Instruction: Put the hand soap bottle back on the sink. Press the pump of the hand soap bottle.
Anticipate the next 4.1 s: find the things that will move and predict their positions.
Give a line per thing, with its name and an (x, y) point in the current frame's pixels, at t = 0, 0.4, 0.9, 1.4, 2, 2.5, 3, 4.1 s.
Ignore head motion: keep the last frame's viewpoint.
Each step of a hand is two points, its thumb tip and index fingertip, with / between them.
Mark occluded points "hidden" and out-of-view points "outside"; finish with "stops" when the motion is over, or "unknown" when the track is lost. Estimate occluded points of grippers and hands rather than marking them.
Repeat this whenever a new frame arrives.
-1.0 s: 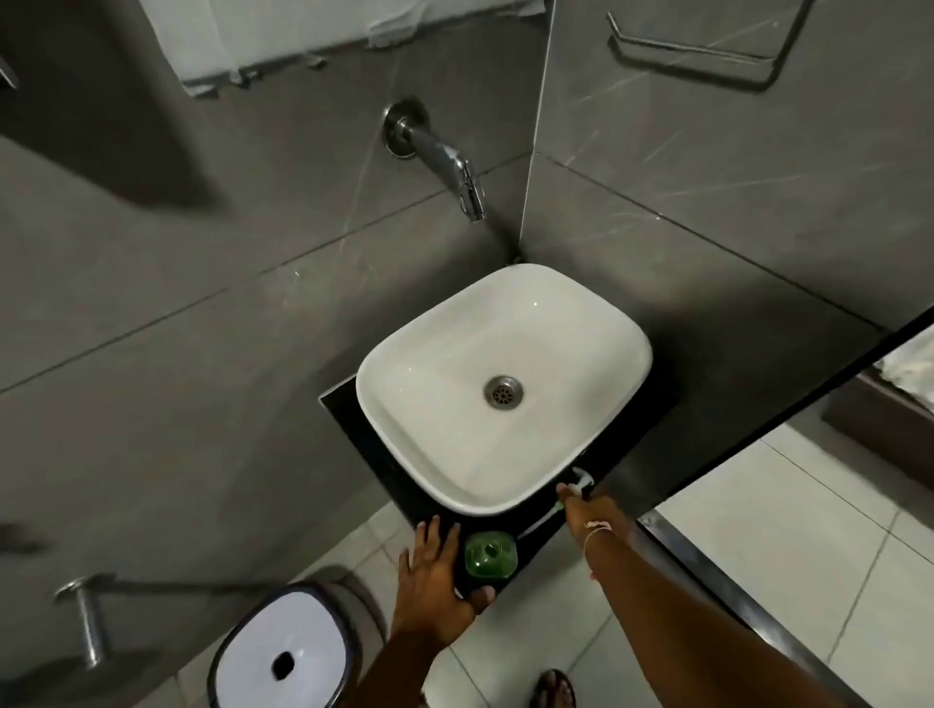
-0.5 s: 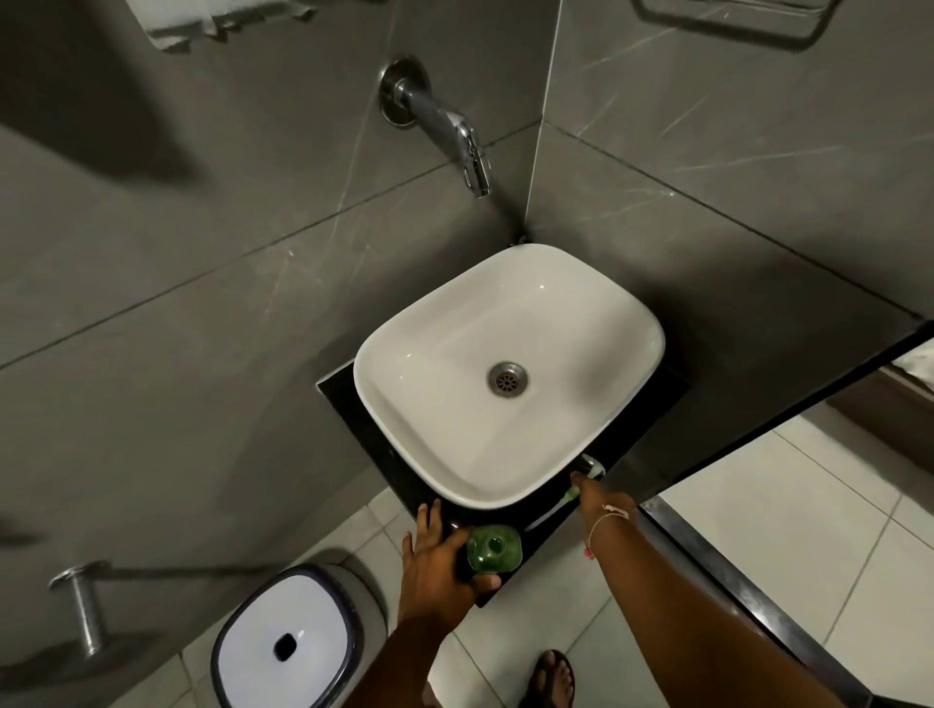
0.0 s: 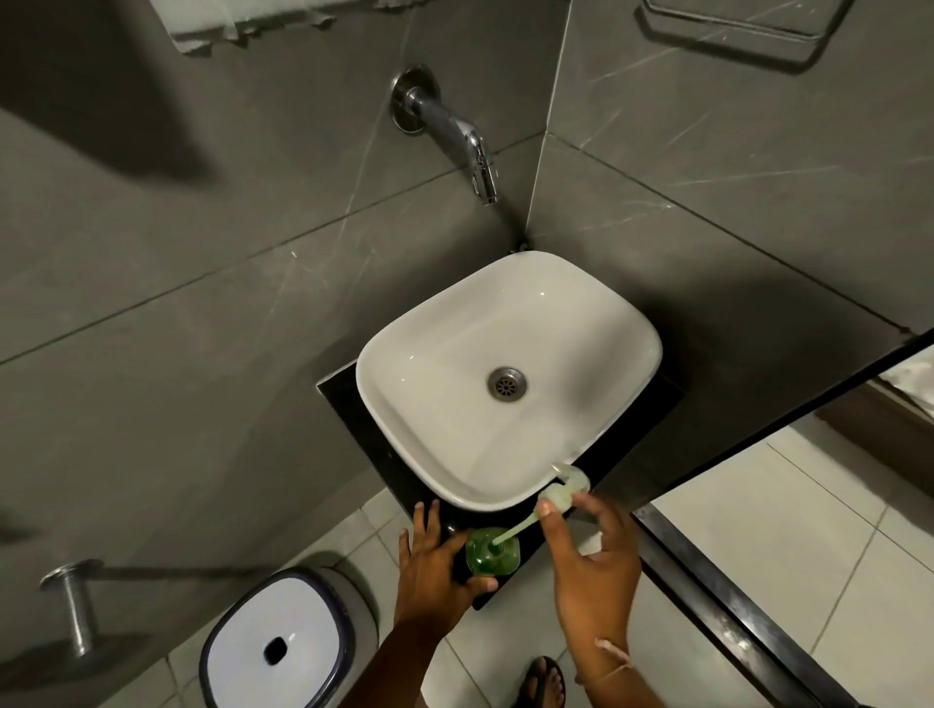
white soap pump with dip tube: (556, 496) (498, 544) (496, 543) (499, 546) (498, 547) stops
left hand: (497, 584)/(479, 526) (496, 580)/(477, 526) (490, 576)/(475, 525) (486, 572)/(474, 526) (479, 570)/(473, 526) (480, 572)/(473, 525) (478, 571)/(472, 533) (496, 578)/(475, 525)
right hand: (544, 510)/(561, 502) (489, 556)/(507, 535) (478, 557)/(498, 536) (467, 557)/(500, 539) (457, 552)/(498, 545) (461, 554)/(499, 541) (466, 558)/(498, 539) (492, 535)/(496, 523)

